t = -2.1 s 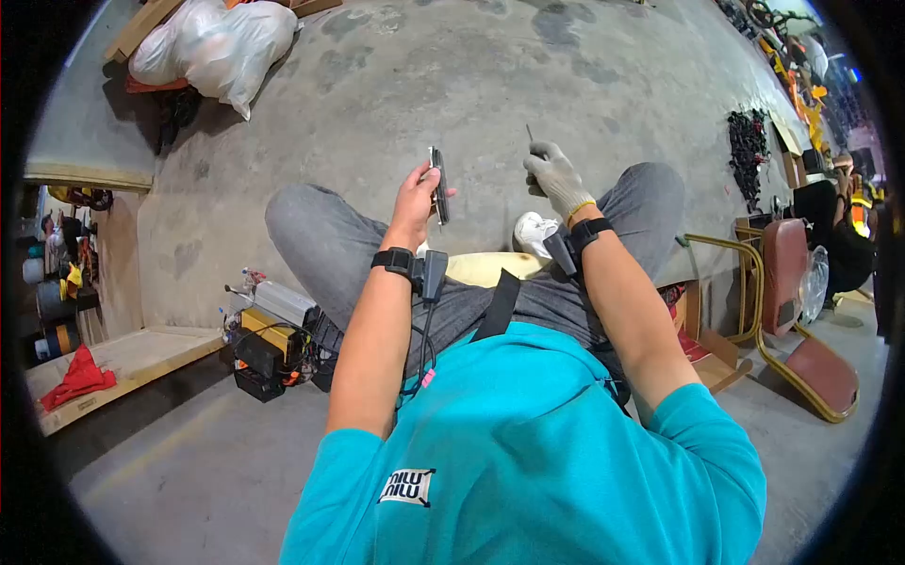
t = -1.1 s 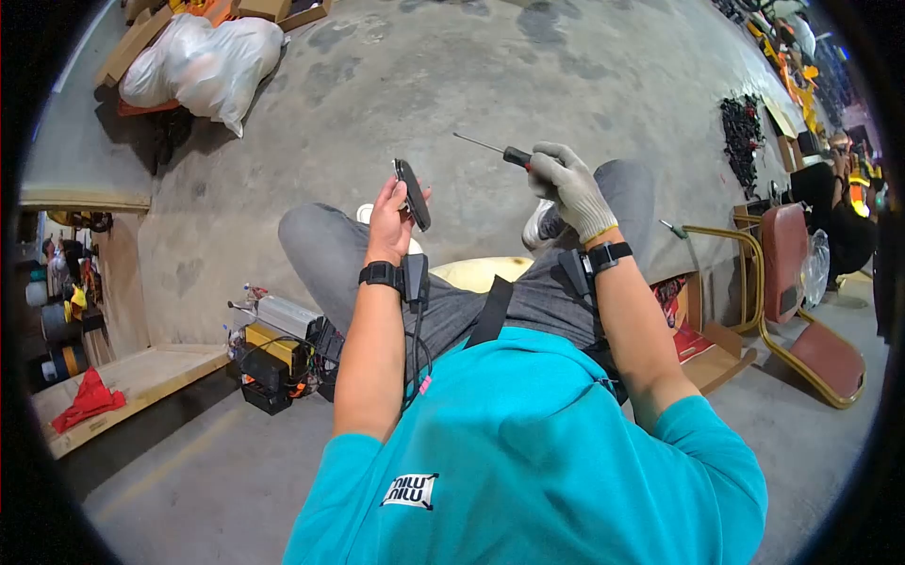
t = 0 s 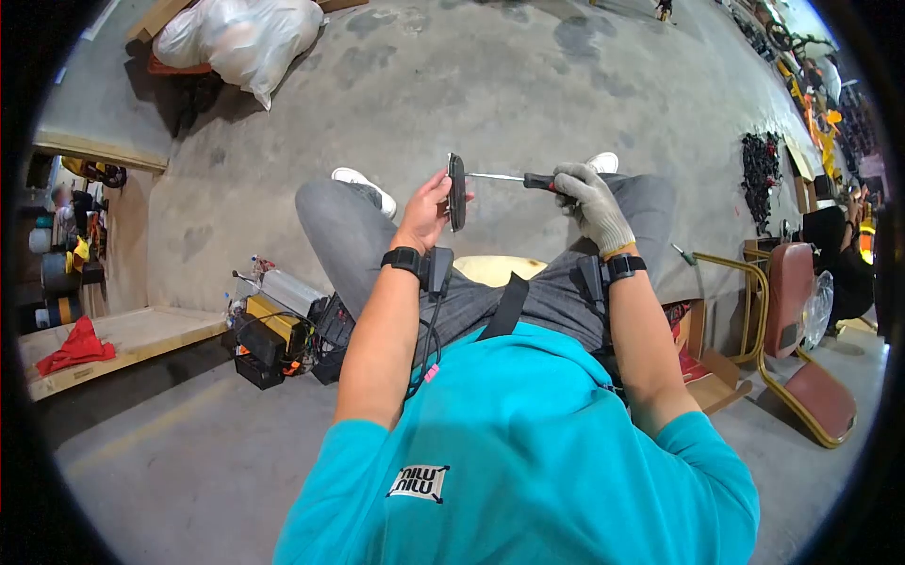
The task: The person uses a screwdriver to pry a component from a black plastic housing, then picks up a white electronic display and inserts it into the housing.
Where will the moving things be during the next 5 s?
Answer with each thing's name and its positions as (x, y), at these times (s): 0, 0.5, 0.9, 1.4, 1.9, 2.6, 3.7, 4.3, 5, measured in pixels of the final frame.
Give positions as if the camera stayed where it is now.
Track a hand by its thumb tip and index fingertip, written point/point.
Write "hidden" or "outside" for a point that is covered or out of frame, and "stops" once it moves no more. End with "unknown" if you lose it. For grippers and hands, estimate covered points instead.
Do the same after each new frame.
right hand: (562, 178)/(556, 172) (557, 181)/(552, 178) (556, 180)/(550, 177) (555, 178)/(548, 176) (555, 178)/(547, 177) (557, 173)/(551, 194) (557, 178)/(547, 180) (556, 185)/(547, 187) (555, 180)/(546, 179)

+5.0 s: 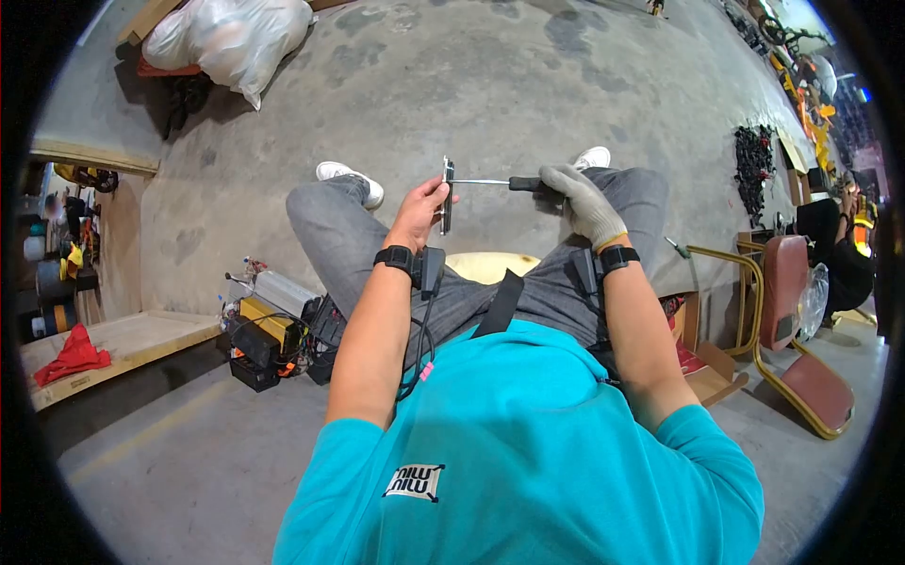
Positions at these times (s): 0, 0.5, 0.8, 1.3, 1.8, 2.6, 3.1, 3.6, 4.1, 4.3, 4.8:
black oval plastic housing: (448, 195) (449, 196) (447, 196) (447, 196) (447, 196) (450, 197) (447, 197) (446, 196) (443, 195) (442, 195) (425, 190)

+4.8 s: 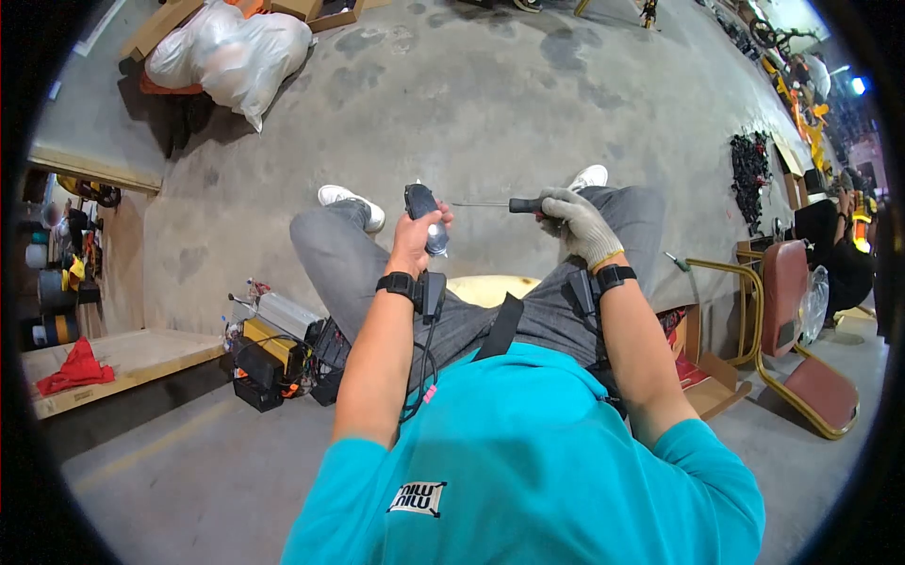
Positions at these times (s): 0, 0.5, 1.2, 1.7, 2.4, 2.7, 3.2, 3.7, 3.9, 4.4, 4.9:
black oval plastic housing: (426, 215) (431, 218) (436, 218) (435, 219) (432, 216) (424, 219) (443, 219) (437, 215) (438, 216) (447, 213) (443, 209)
left hand: (439, 210)/(438, 202) (444, 217)/(443, 201) (448, 215)/(451, 203) (448, 216)/(450, 206) (440, 203)/(446, 197) (406, 193)/(429, 199) (425, 199)/(446, 202) (420, 194)/(447, 203) (425, 204)/(447, 206) (434, 201)/(451, 211) (431, 199)/(445, 202)
right hand: (548, 199)/(539, 195) (547, 199)/(538, 198) (546, 201)/(541, 207) (547, 199)/(542, 205) (559, 191)/(551, 190) (560, 190)/(553, 192) (561, 186)/(552, 190) (548, 194)/(539, 190) (539, 204)/(531, 201) (542, 198)/(535, 199) (542, 195)/(536, 201)

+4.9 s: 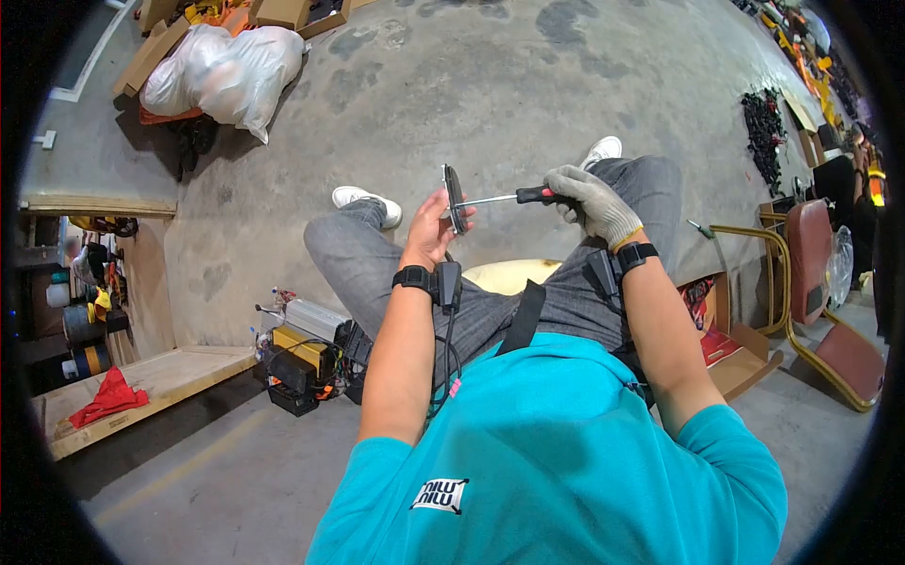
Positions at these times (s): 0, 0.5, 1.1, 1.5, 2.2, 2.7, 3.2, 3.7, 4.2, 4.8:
right hand: (552, 175)/(548, 181) (553, 177)/(548, 184) (554, 180)/(547, 184) (556, 178)/(547, 184) (549, 190)/(542, 202) (552, 178)/(547, 188) (565, 164)/(554, 177) (568, 159)/(553, 175) (562, 165)/(551, 176) (548, 185)/(547, 202)

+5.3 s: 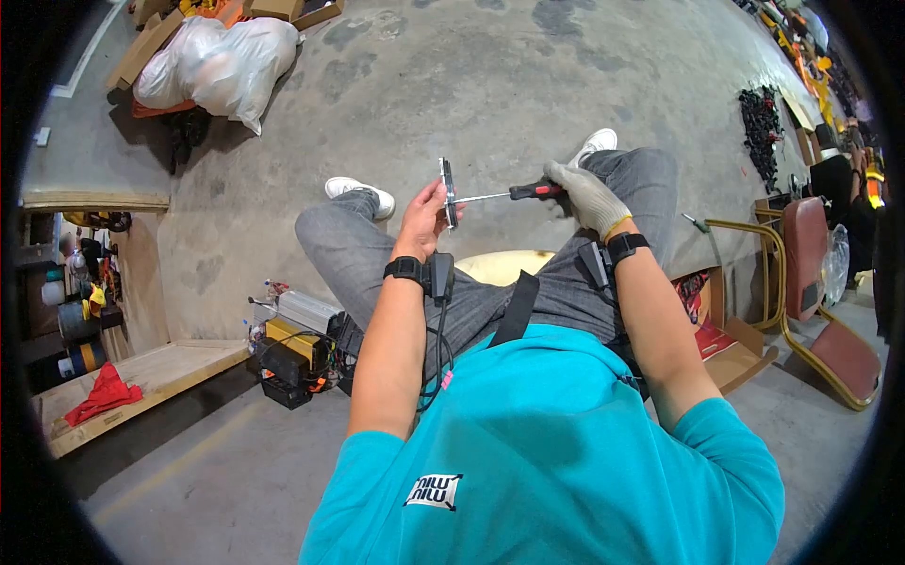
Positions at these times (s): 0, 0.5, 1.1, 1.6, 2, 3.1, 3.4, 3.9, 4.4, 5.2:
right hand: (545, 177)/(543, 192) (554, 155)/(542, 163) (558, 152)/(547, 164) (546, 169)/(542, 184) (553, 159)/(542, 168) (550, 167)/(543, 163) (545, 177)/(539, 181) (549, 166)/(543, 168) stops

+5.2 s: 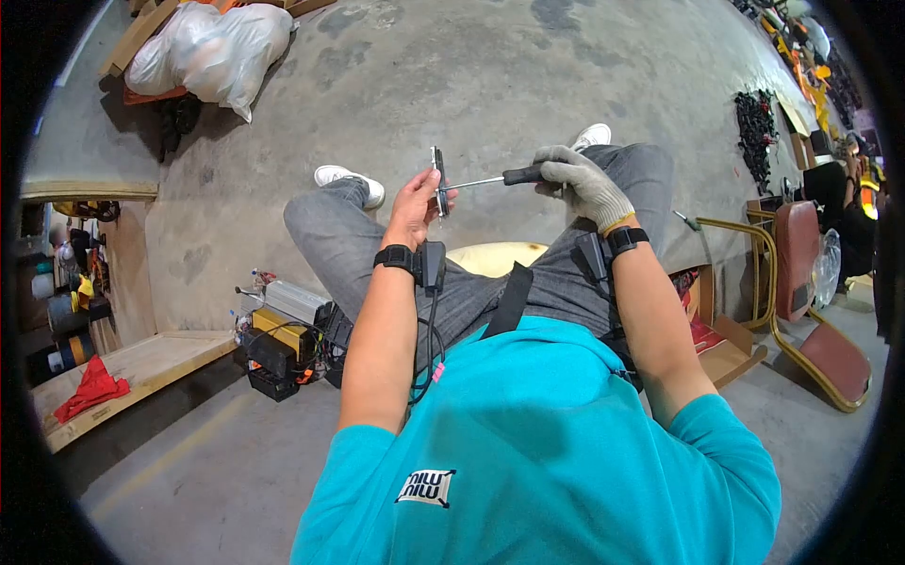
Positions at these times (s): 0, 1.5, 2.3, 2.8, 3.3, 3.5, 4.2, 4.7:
right hand: (548, 151)/(539, 158) (543, 159)/(535, 159) (545, 154)/(537, 152) (545, 163)/(537, 155) (537, 178)/(533, 183) (545, 153)/(538, 158) (541, 172)/(533, 174) (541, 169)/(534, 169)

